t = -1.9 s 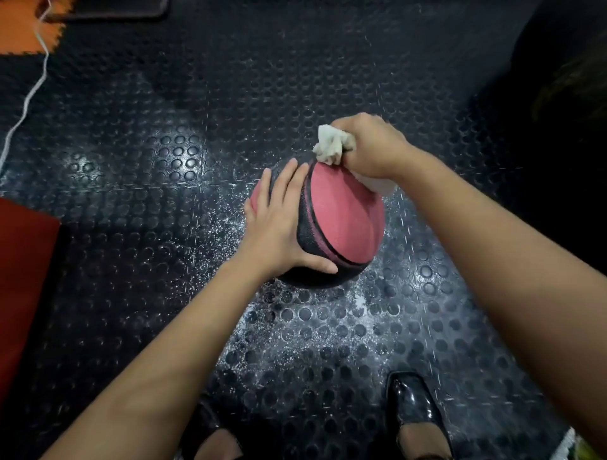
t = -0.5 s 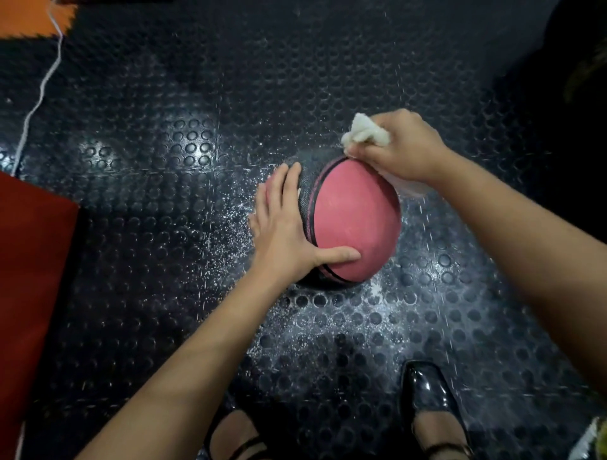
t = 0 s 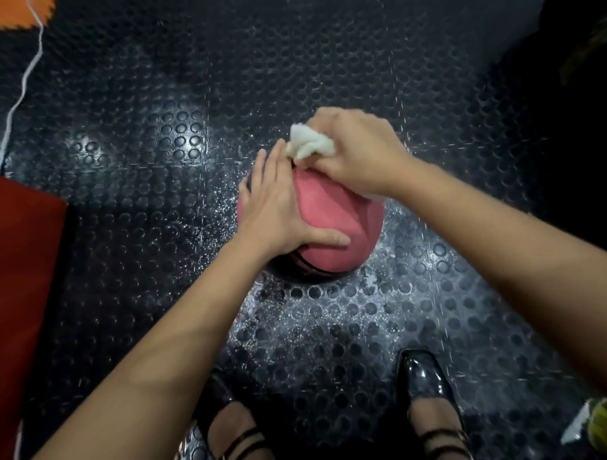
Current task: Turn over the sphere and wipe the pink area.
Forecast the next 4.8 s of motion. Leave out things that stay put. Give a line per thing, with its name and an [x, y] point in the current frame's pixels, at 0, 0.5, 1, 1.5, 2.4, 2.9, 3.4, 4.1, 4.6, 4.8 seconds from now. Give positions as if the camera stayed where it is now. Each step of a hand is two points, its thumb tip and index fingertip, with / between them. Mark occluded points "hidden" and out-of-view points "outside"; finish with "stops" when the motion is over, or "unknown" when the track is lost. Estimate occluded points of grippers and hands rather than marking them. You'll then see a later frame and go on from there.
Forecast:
pink and black medicine ball: [311, 211] [307, 210] [302, 214] [301, 213] [301, 215] [304, 210] [301, 200] [301, 197] [313, 201] [313, 189]
white cleaning cloth: [313, 145] [331, 124] [306, 138] [344, 129] [303, 138] [343, 128] [288, 140] [305, 172] [301, 141] [327, 192]
left hand: [352, 243]/[290, 140] [349, 238]/[279, 142] [340, 244]/[269, 150] [338, 248]/[268, 152] [336, 245]/[264, 153] [336, 249]/[278, 145] [328, 236]/[271, 133] [339, 240]/[278, 132] [355, 243]/[286, 140] [343, 216]/[288, 127]
right hand: [296, 152]/[304, 142] [303, 130]/[323, 131] [285, 151]/[301, 145] [311, 137]/[335, 142] [283, 147]/[298, 141] [314, 131]/[333, 135] [289, 147]/[293, 128] [313, 174]/[307, 155] [307, 143]/[304, 126] [333, 201]/[329, 176]

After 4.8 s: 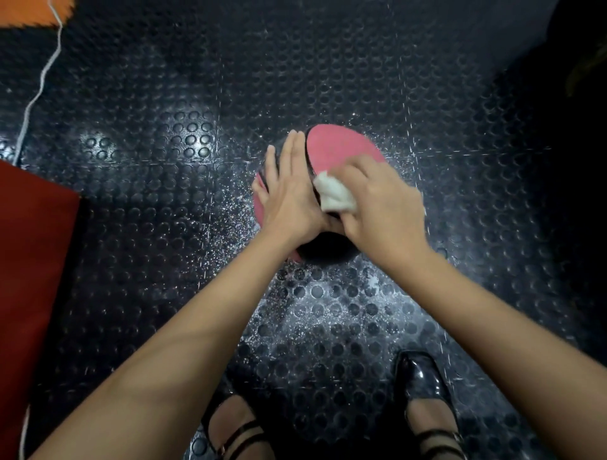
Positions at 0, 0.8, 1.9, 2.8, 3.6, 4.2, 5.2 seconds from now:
pink and black medicine ball: [321, 190] [319, 194] [306, 191] [306, 191] [304, 195] [307, 196] [303, 199]
white cleaning cloth: [334, 193] [329, 163] [335, 195] [350, 201] [349, 184] [332, 135] [339, 175]
left hand: [349, 217]/[299, 130] [353, 231]/[292, 132] [339, 227]/[286, 129] [338, 228]/[288, 128] [339, 239]/[302, 130] [337, 243]/[303, 130] [339, 213]/[280, 128]
right hand: [340, 201]/[336, 177] [334, 172]/[329, 148] [341, 206]/[333, 181] [351, 208]/[347, 185] [352, 192]/[346, 166] [331, 141]/[323, 119] [336, 177]/[325, 159]

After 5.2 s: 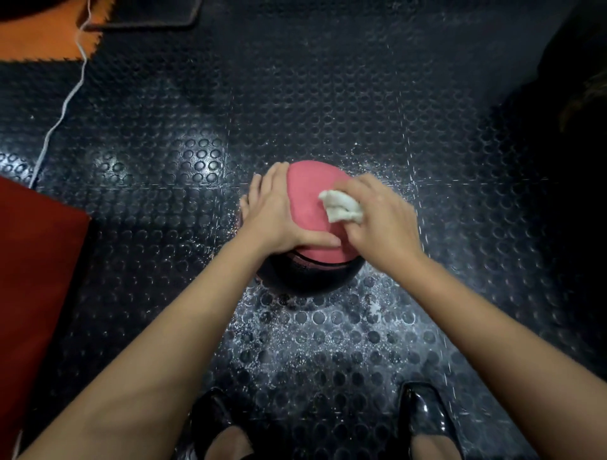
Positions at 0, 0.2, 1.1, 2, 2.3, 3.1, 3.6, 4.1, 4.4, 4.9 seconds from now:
pink and black medicine ball: [306, 228] [311, 237] [318, 239] [324, 234] [323, 231] [323, 226] [309, 234] [311, 240] [311, 239] [306, 237]
white cleaning cloth: [341, 206] [343, 166] [321, 193] [325, 200] [325, 201] [315, 240] [328, 168] [318, 174] [333, 171] [351, 173]
left hand: [341, 242]/[285, 159] [346, 266]/[294, 171] [348, 274]/[296, 175] [348, 281]/[313, 176] [345, 271]/[309, 169] [334, 265]/[299, 170] [343, 260]/[292, 167] [340, 279]/[289, 178] [339, 282]/[292, 179] [338, 283]/[299, 179]
right hand: [338, 207]/[328, 190] [338, 169]/[334, 163] [315, 194]/[305, 178] [330, 201]/[314, 186] [330, 201]/[317, 186] [319, 248]/[308, 230] [324, 170]/[311, 161] [312, 178]/[310, 174] [318, 173]/[318, 171] [330, 178]/[331, 176]

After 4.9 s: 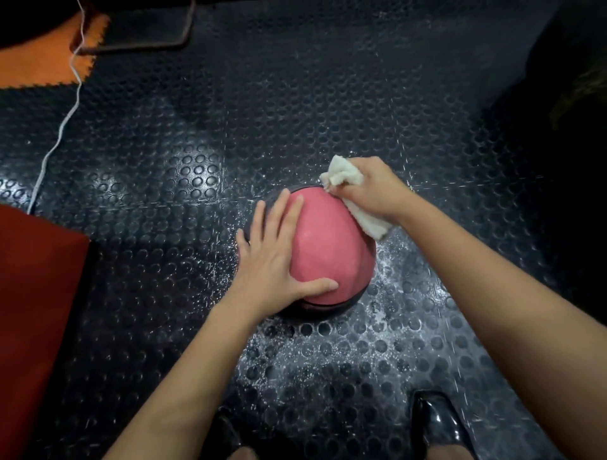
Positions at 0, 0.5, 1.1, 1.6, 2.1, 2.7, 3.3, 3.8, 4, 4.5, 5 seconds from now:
pink and black medicine ball: [308, 250] [310, 244] [304, 235] [298, 235] [295, 237] [292, 235] [295, 234] [294, 234] [298, 236] [298, 236] [304, 239]
white cleaning cloth: [349, 183] [332, 182] [319, 217] [326, 260] [323, 199] [334, 240] [338, 210] [335, 245] [331, 238] [329, 186] [313, 192]
left hand: [343, 295]/[298, 192] [341, 296]/[303, 188] [329, 280]/[291, 179] [320, 278]/[277, 180] [315, 283]/[269, 183] [321, 281]/[285, 176] [321, 282]/[288, 176] [319, 287]/[288, 181] [324, 289]/[298, 181] [332, 271]/[278, 178] [334, 291]/[291, 190]
right hand: [328, 189]/[330, 187] [327, 187]/[318, 178] [327, 222]/[312, 203] [323, 257]/[318, 243] [326, 203]/[313, 185] [337, 244]/[324, 221] [339, 214]/[326, 192] [342, 249]/[324, 226] [343, 247]/[326, 226] [325, 186]/[317, 171] [316, 198]/[308, 177]

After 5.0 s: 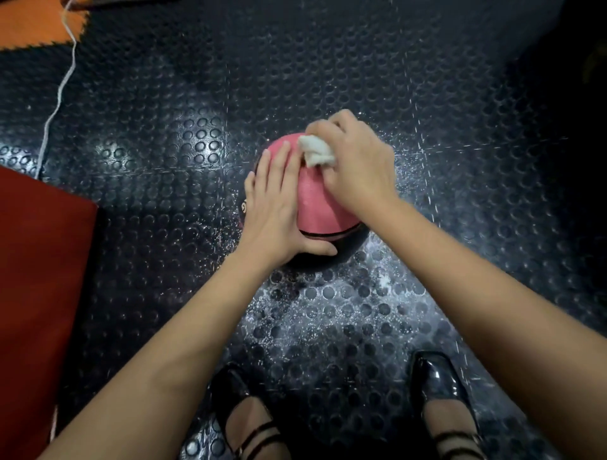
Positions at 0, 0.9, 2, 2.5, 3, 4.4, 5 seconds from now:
pink and black medicine ball: [307, 200] [314, 195] [313, 199] [316, 205] [311, 207] [298, 211] [301, 217]
white cleaning cloth: [317, 151] [334, 187] [329, 154] [313, 142] [280, 172] [352, 144] [336, 173]
left hand: [337, 253]/[294, 149] [348, 222]/[292, 133] [340, 230]/[280, 140] [342, 248]/[280, 149] [337, 246]/[270, 156] [290, 158]/[284, 137] [280, 178]/[275, 155]
right hand: [320, 156]/[311, 134] [340, 192]/[333, 168] [306, 159]/[318, 134] [300, 130]/[301, 121] [285, 187]/[282, 169] [335, 94]/[334, 104] [321, 163]/[322, 152]

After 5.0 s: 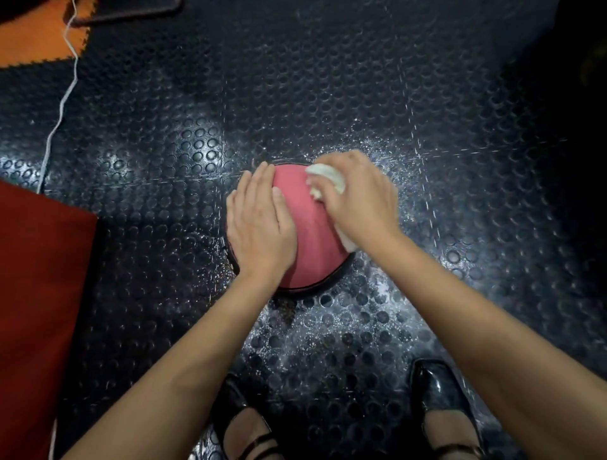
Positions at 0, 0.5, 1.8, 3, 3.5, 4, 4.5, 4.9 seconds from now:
pink and black medicine ball: [294, 228] [296, 234] [295, 231] [290, 218] [283, 212] [274, 212] stops
white cleaning cloth: [328, 183] [333, 179] [320, 167] [312, 187] [302, 185] [318, 231] [316, 226] [299, 175]
left hand: [272, 189]/[267, 166] [286, 199]/[281, 172] [293, 196]/[288, 169] [287, 179]/[280, 155] [266, 162]/[258, 146] [250, 161]/[244, 144] [248, 171]/[241, 152] [260, 166]/[243, 145]
right hand: [312, 173]/[314, 162] [315, 165]/[318, 161] [304, 153]/[302, 150] [306, 185]/[311, 177] [298, 182]/[301, 172] [313, 229]/[313, 213] [310, 225]/[310, 212] [288, 165]/[295, 160]

